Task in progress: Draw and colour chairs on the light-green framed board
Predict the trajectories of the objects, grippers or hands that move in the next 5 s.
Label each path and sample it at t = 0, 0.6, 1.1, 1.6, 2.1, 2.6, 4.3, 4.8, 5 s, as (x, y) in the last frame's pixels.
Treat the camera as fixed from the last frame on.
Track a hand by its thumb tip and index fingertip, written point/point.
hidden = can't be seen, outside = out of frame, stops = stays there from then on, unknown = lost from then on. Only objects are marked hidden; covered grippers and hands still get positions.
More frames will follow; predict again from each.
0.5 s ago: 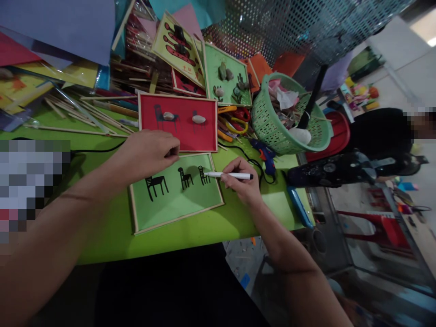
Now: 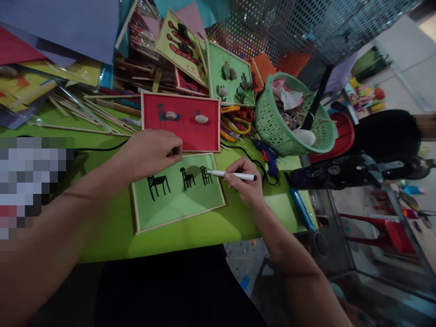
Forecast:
white marker: (232, 174) (248, 167) (252, 172) (237, 171) (237, 169) (221, 153) hidden hidden hidden
black marker cap: hidden hidden hidden (158, 152) (162, 143) (181, 142) hidden hidden hidden
left hand: (178, 155)/(173, 157) (153, 137)/(152, 138) (146, 153)/(146, 156) (150, 152)/(147, 156) (155, 147)/(155, 148) (178, 146)/(175, 141) (161, 117)/(173, 116) (148, 108)/(162, 105) (124, 87)/(142, 85)
right hand: (223, 174)/(228, 174) (250, 167)/(244, 161) (254, 169)/(244, 166) (238, 170)/(229, 165) (237, 166)/(229, 163) (224, 147)/(223, 153) (144, 112)/(137, 113) (82, 40)/(77, 79) unknown

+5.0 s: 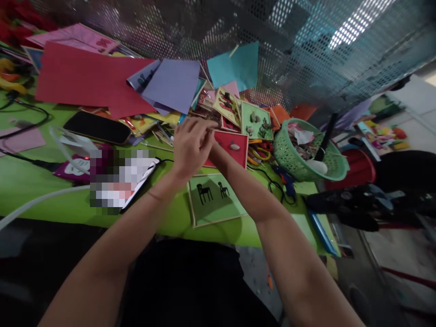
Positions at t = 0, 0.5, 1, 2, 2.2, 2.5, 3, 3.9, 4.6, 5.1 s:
light-green framed board with chair drawings: (217, 198) (217, 198) (217, 198) (217, 198) (217, 198) (217, 198) (217, 198) (217, 198) (223, 197) (242, 179)
yellow pen: hidden hidden (264, 173) (259, 182) (260, 185) (260, 187) (258, 188) (258, 188) (275, 177) (298, 181)
left hand: (210, 130)/(217, 128) (224, 141)/(221, 136) (244, 171)/(228, 174) (210, 175)/(203, 172) (209, 176)/(203, 173) (210, 176)/(203, 173) (210, 176)/(204, 172) (210, 177)/(204, 173) (219, 169)/(211, 172) (230, 145)/(224, 145)

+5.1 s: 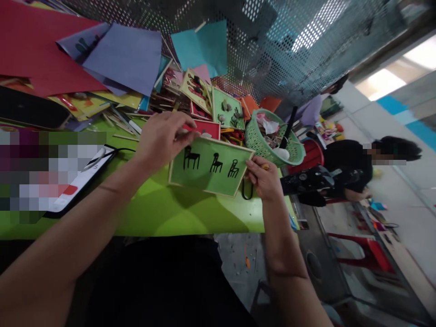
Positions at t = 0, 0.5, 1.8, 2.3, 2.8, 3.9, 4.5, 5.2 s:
light-green framed board with chair drawings: (211, 166) (230, 147) (190, 189) (187, 198) (188, 193) stops
yellow pen: (263, 165) (284, 164) hidden (247, 176) (233, 180) stops
left hand: (196, 130)/(191, 132) (195, 136)/(192, 141) unknown
right hand: (244, 160)/(248, 169) (266, 151)/(266, 159) (217, 168)/(230, 174) (255, 153)/(241, 164) (225, 178)/(224, 179) (222, 180)/(227, 183) stops

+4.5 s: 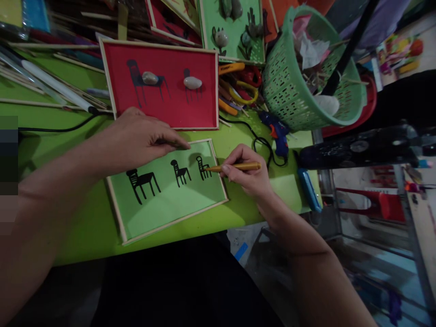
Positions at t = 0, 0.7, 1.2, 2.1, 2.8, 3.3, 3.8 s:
left hand: (175, 145)/(185, 147) (175, 145)/(185, 147) (176, 145)/(184, 147) (176, 145)/(185, 147) (176, 146)/(185, 148) (175, 145)/(185, 147) (173, 142)/(177, 138)
right hand: (217, 168)/(228, 167) (218, 166)/(227, 166) (219, 164)/(230, 165) (220, 164)/(229, 166) (218, 167)/(228, 167) (218, 167)/(227, 166) (226, 159)/(234, 162)

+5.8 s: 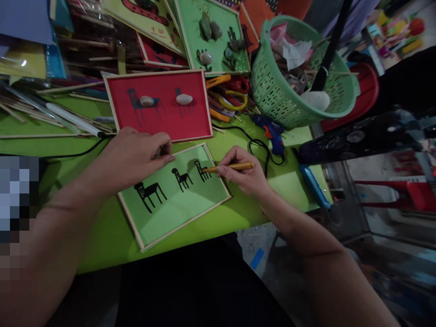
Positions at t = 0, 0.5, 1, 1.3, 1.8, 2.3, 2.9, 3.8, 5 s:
yellow pen: (230, 167) (228, 169) (228, 169) (228, 168) (227, 168) (227, 168) (234, 160) (223, 164) (222, 162)
right hand: (214, 169)/(224, 167) (211, 172)/(222, 169) (212, 171)/(222, 170) (213, 170)/(222, 169) (212, 171)/(221, 169) (213, 170)/(221, 169) (221, 159)/(229, 159) (210, 165)/(218, 164) (209, 165)/(216, 163)

